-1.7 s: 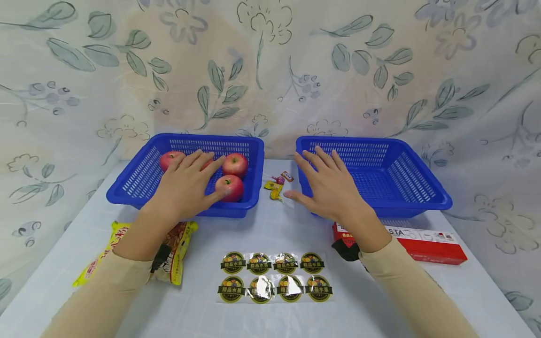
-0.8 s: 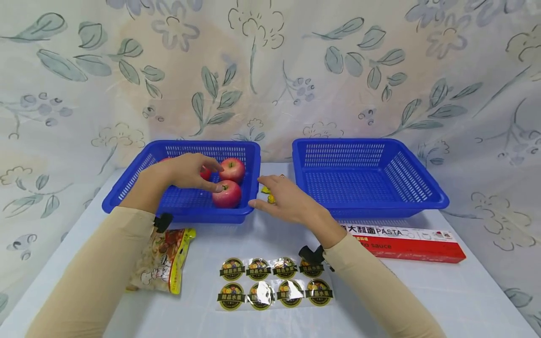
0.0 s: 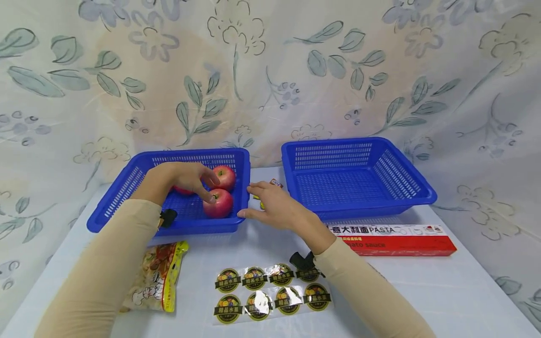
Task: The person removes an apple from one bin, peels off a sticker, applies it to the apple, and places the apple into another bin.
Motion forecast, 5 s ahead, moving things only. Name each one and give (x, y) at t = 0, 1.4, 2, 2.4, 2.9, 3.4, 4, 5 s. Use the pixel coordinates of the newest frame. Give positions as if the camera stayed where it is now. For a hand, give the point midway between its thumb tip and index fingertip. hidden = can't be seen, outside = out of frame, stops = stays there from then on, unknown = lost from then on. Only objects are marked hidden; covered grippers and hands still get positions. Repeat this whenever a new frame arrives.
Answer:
red apple: (217, 204) (208, 189) (242, 207) (265, 219) (271, 235) stops
left hand: (219, 194) (207, 188) (241, 208) (259, 220) (267, 235) (259, 243) (225, 287) (224, 283)
right hand: (245, 200) (243, 195) (254, 207) (278, 219) (281, 235) (282, 232) (284, 233) (230, 273)

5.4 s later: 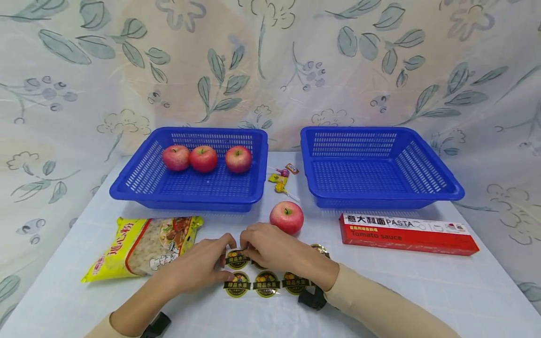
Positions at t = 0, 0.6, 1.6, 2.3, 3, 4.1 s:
red apple: (287, 218) (287, 218) (287, 218) (288, 216) (289, 219) (310, 228)
round black and gold sticker: (238, 258) (250, 247) (289, 234) (290, 231) (290, 228) (310, 241)
left hand: (237, 265) (236, 266) (279, 240) (281, 218) (285, 222) (285, 213)
right hand: (245, 254) (262, 246) (299, 232) (296, 224) (290, 219) (311, 230)

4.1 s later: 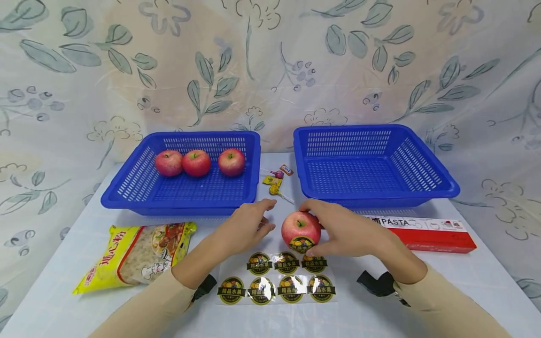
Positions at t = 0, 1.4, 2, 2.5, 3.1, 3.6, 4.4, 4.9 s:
red apple: (301, 231) (322, 156) stops
red apple: (232, 162) (232, 162) (232, 162) (232, 162) (235, 162) (230, 164) (243, 174) (282, 225)
round black and gold sticker: (302, 244) (324, 161) stops
left hand: (278, 215) (311, 188) (272, 163) (232, 146) (235, 159) (230, 159) (245, 174) (286, 225)
right hand: (304, 233) (326, 154) (325, 150) (291, 185) (258, 217) (259, 217) (285, 227) (320, 230)

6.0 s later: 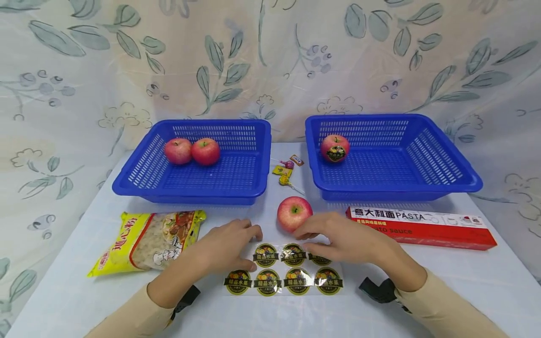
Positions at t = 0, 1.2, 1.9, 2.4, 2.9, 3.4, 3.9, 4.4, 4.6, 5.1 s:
round black and gold sticker: (265, 255) (265, 255) (263, 261) (284, 247) (297, 234) (297, 229) stops
left hand: (259, 258) (255, 262) (255, 262) (273, 251) (286, 235) (287, 231) (288, 226) (289, 225) (289, 227) (286, 229)
right hand: (300, 247) (275, 251) (269, 254) (294, 245) (305, 232) (307, 228) (307, 220) (304, 216) stops

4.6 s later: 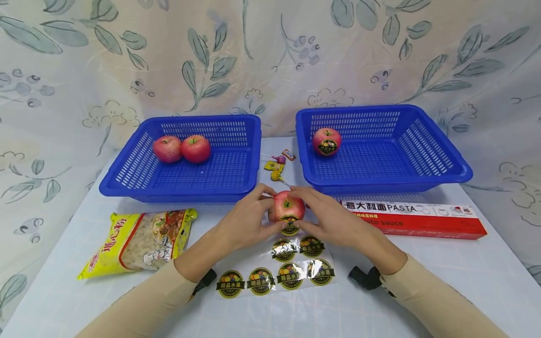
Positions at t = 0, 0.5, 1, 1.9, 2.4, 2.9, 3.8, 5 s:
red apple: (287, 208) (287, 209) (287, 210) (296, 218) (344, 190) (355, 135) (356, 146) (356, 145)
round black and gold sticker: (290, 225) (288, 224) (287, 222) (296, 232) (349, 204) (359, 143) (359, 152) (360, 152)
left hand: (280, 224) (277, 225) (279, 225) (276, 215) (309, 192) (311, 191) (308, 188) (199, 144)
right hand: (292, 211) (291, 211) (290, 213) (298, 219) (348, 192) (360, 134) (362, 140) (257, 206)

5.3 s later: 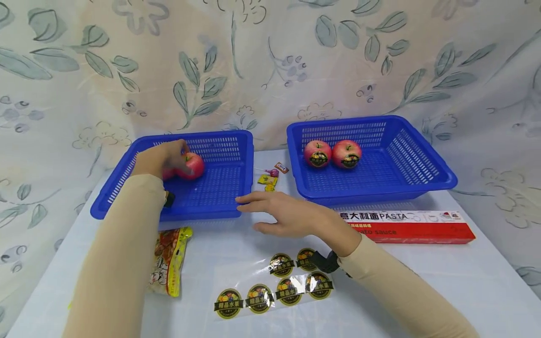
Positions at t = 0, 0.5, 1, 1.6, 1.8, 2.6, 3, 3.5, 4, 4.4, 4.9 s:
red apple: (190, 166) (196, 156) (250, 192) (275, 218) stops
round black and gold sticker: (281, 266) (281, 266) (281, 266) (281, 266) (281, 266) (281, 266) (281, 266) (276, 261) (280, 258) (279, 246) (276, 235)
clear sticker sheet: (271, 282) (271, 282) (271, 282) (271, 282) (271, 282) (271, 282) (268, 277) (265, 276) stops
left hand: (191, 162) (200, 154) (252, 191) (274, 218) (273, 218) (266, 265) (266, 265) (263, 265) (262, 262) (270, 252) (265, 238)
right hand: (247, 218) (255, 209) (270, 193) (286, 217) (285, 218) (294, 245) (284, 264) (282, 260) (288, 254) (286, 242) (287, 232)

